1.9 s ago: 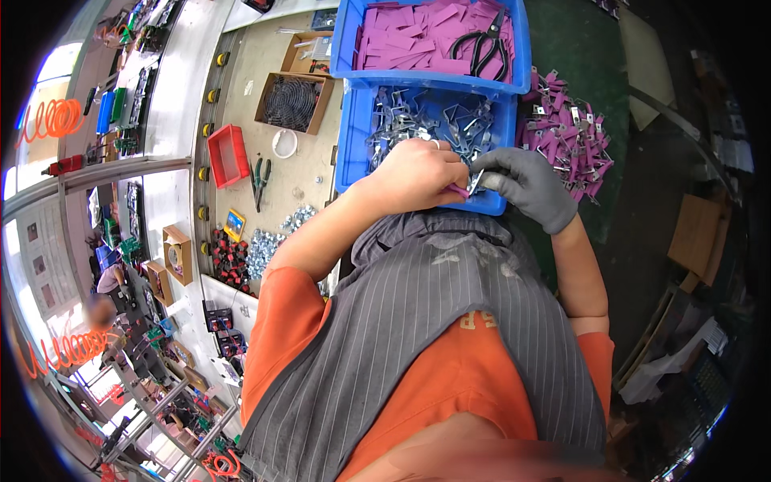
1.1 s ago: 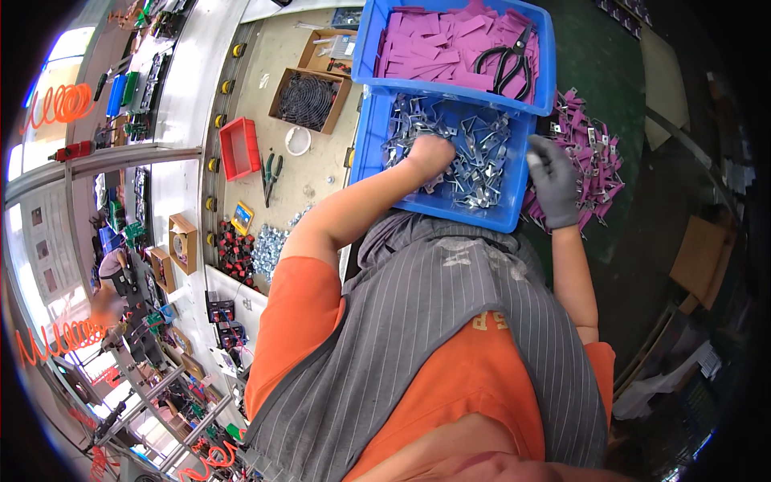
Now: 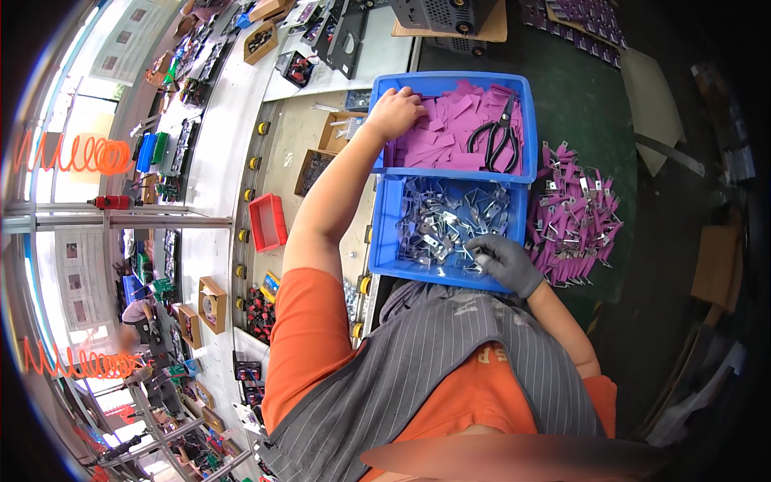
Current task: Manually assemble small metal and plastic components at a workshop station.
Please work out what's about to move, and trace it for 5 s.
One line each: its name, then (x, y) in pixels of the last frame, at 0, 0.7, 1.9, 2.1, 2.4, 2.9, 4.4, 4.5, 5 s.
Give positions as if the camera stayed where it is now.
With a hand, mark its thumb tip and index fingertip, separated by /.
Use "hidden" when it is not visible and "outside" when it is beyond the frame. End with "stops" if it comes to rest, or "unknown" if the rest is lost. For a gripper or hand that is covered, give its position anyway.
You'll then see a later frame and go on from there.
bent metal bracket: (470, 252) (511, 233) (503, 258) (505, 260) (506, 254) (571, 215) hidden hidden hidden
pink plastic sleeve: hidden hidden (484, 216) (482, 226) (489, 250) (564, 197) hidden hidden hidden
bent metal bracket: hidden hidden hidden hidden hidden hidden (469, 241) (488, 240) (497, 241)
left hand: (418, 116)/(424, 113) (447, 138)/(443, 143) (486, 225)/(473, 218) (485, 230)/(485, 219) (492, 259)/(494, 246) (438, 217)/(435, 205) (448, 225)/(449, 220) (439, 213)/(434, 202) (450, 137)/(444, 133)
right hand: (483, 259)/(473, 248) (525, 231)/(517, 216) (538, 276)/(527, 266) (540, 272)/(528, 260) (526, 243)/(516, 229) (579, 226)/(575, 218) (498, 242)/(488, 236) (504, 246)/(496, 238) (509, 242)/(501, 233)

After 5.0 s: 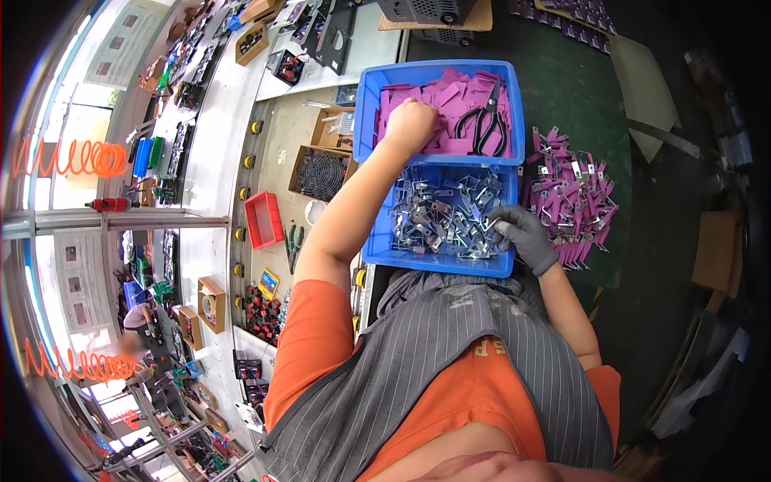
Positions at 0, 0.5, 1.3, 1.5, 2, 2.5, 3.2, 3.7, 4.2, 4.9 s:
bent metal bracket: (490, 225) (504, 234) (488, 229) (486, 225) (487, 241) hidden hidden hidden hidden hidden
pink plastic sleeve: hidden (457, 191) (472, 231) (472, 226) (474, 243) hidden hidden hidden hidden hidden
bent metal bracket: hidden hidden hidden hidden hidden hidden (468, 219) (479, 231) (479, 230) (490, 237)
pink plastic sleeve: hidden hidden hidden hidden hidden hidden hidden hidden (403, 102) (459, 210)
left hand: (439, 124)/(433, 120) (464, 195)/(451, 192) (474, 239)/(477, 226) (475, 237)/(477, 224) (471, 251)/(479, 239) (440, 221)/(435, 220) (449, 201)/(453, 207) (418, 122)/(414, 118) (407, 87)/(408, 90) (455, 212)/(450, 209)
right hand: (503, 225)/(494, 218) (537, 237)/(531, 215) (503, 217)/(494, 202) (504, 224)/(500, 215) (501, 236)/(501, 227) (551, 200)/(550, 184) (488, 236)/(476, 223) (490, 237)/(481, 231) (492, 240)/(482, 232) (530, 253)/(519, 249)

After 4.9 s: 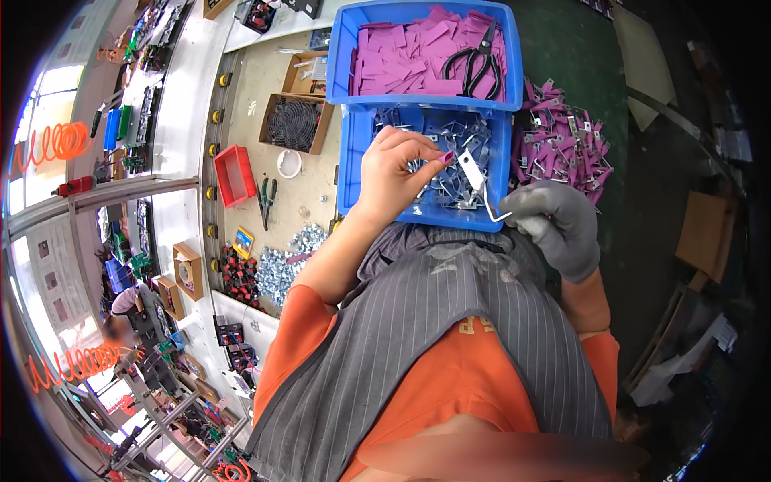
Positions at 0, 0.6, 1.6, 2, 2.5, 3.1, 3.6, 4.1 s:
bent metal bracket: (483, 190) (489, 206) hidden hidden hidden hidden hidden hidden
pink plastic sleeve: (445, 158) (448, 192) hidden hidden hidden hidden hidden hidden
bent metal bracket: hidden hidden hidden hidden (448, 180) (459, 191) (458, 190) (491, 181)
left hand: (440, 160)/(435, 157) (453, 202)/(461, 178) (427, 169)/(429, 165) (436, 174)/(437, 165) (432, 178)/(430, 170) (411, 39)/(389, 43) (426, 51)/(425, 49) (455, 156)/(446, 148)
right hand: (529, 212)/(517, 206) (521, 192)/(502, 172) (569, 128)/(573, 113) (520, 163)/(516, 148) (478, 193)/(466, 194) (479, 194)/(466, 185) (487, 197)/(472, 187) (540, 209)/(525, 200)

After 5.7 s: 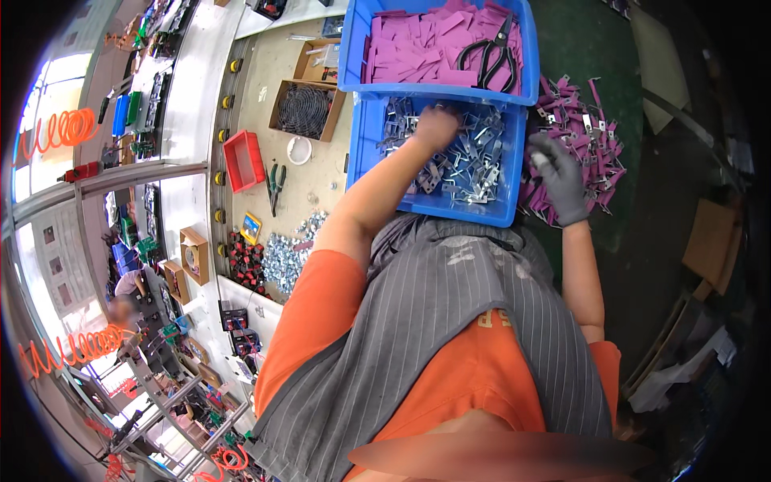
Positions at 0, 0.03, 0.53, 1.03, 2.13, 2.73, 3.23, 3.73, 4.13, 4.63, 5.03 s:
bent metal bracket: hidden hidden (482, 165) (488, 170) (506, 155) (513, 160) (519, 182) (498, 180) hidden hidden hidden
pink plastic sleeve: hidden hidden hidden hidden (459, 98) (472, 134) (476, 160) (482, 184) hidden hidden hidden
left hand: (454, 128)/(456, 121) (455, 127)/(456, 122) (469, 150)/(476, 135) (431, 26)/(405, 29) (456, 101)/(444, 101) (470, 139)/(458, 135) (482, 171)/(486, 151) (490, 196)/(489, 184) (432, 141)/(432, 133) (446, 136)/(441, 128) (456, 132)/(462, 128)
right hand: (542, 155)/(540, 137) (536, 158)/(533, 141) (508, 171)/(497, 165) (504, 167)/(494, 160) (543, 169)/(534, 149) (555, 177)/(547, 158) (558, 176)/(547, 158) (515, 169)/(509, 156) (588, 154)/(589, 139) (537, 174)/(532, 160) (503, 175)/(490, 161)

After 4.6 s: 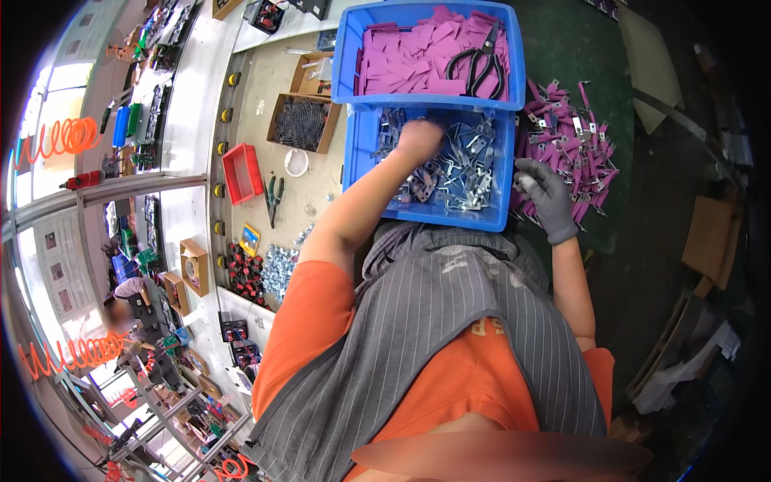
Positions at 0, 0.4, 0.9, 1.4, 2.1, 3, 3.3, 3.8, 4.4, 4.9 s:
bent metal bracket: hidden (465, 163) (482, 180) (489, 179) (489, 169) (482, 162) (479, 159) (494, 184) (498, 196) (523, 194)
pink plastic sleeve: hidden hidden hidden (411, 43) hidden hidden (427, 157) (452, 170) (473, 192) (506, 199)
left hand: (437, 145)/(432, 138) (444, 140)/(450, 136) (417, 70)/(415, 64) (406, 33)/(414, 35) (439, 40)/(421, 44) (463, 93)/(455, 88) (432, 164)/(423, 159) (460, 181)/(451, 166) (482, 202)/(481, 188) (511, 208)/(511, 196)
right hand: (527, 178)/(522, 164) (491, 180)/(478, 166) (496, 181)/(489, 176) (497, 178)/(490, 166) (499, 176)/(492, 155) (516, 147)/(505, 129) (515, 154)/(502, 124) (537, 187)/(527, 154) (518, 186)/(505, 166) (536, 189)/(526, 176)

